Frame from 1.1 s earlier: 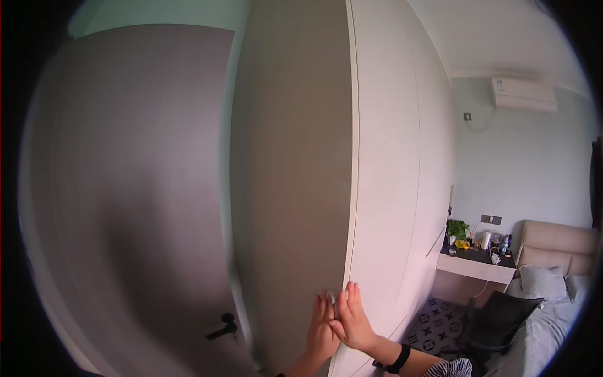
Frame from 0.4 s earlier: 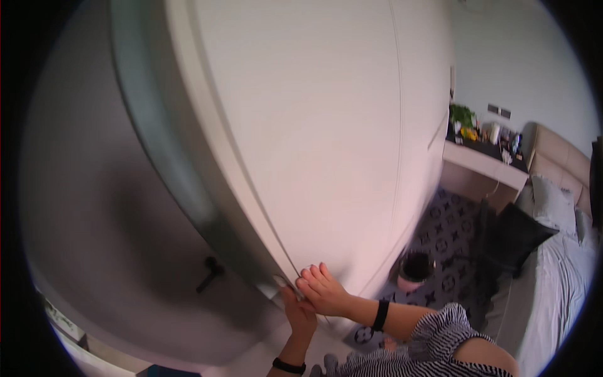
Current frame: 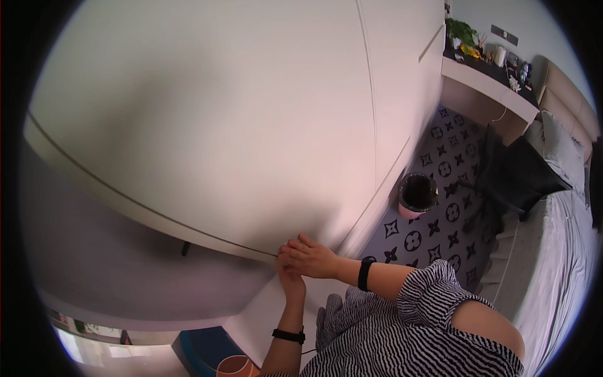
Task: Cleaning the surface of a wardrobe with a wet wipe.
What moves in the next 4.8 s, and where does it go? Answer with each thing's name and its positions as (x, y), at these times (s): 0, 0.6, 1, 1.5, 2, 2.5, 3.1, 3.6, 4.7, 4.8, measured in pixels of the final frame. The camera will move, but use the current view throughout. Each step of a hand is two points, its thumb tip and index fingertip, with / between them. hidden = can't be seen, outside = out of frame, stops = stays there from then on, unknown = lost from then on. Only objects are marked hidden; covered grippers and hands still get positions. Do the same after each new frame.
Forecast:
crumpled white wet wipe: hidden hidden hidden (240, 301) (236, 292) (266, 287) (276, 287) (268, 265) (238, 293) (237, 290)
crumpled white wet wipe: hidden hidden hidden hidden (318, 220) (321, 235) (339, 277) (361, 261) (299, 215) (298, 214)
left hand: (292, 261)/(284, 249) (271, 268)/(262, 260) (272, 293)/(258, 285) (270, 292)/(241, 301) (269, 279)/(238, 288) (298, 276)/(268, 278) (303, 277)/(280, 281) (296, 254)/(271, 260) (266, 279)/(240, 286) (266, 276)/(240, 283)
right hand: (289, 271)/(279, 255) (288, 264)/(281, 239) (297, 265)/(289, 241) (299, 270)/(300, 240) (312, 235)/(314, 203) (312, 250)/(319, 216) (347, 275)/(332, 265) (370, 261)/(353, 247) (296, 218)/(287, 195) (296, 216)/(285, 194)

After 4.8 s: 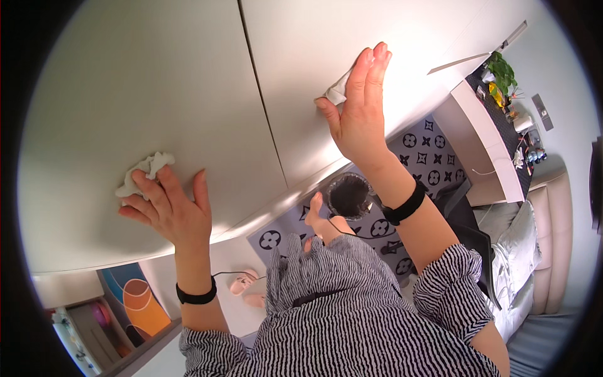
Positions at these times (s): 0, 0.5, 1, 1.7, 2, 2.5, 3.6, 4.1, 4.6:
crumpled white wet wipe: (143, 172) (138, 166) (131, 169) (123, 151) (126, 125) (253, 119) (249, 115) (196, 229) (249, 257)
crumpled white wet wipe: (337, 91) hidden hidden (381, 65) (386, 59) (396, 55) (392, 69) (388, 125) (450, 140)
left hand: (202, 170)/(157, 157) (195, 164)/(150, 149) (193, 168)/(146, 149) (205, 156)/(144, 128) (207, 136)/(146, 103) (290, 142)/(272, 112) (288, 140)/(269, 105) (255, 224)/(215, 213) (291, 245)/(262, 243)

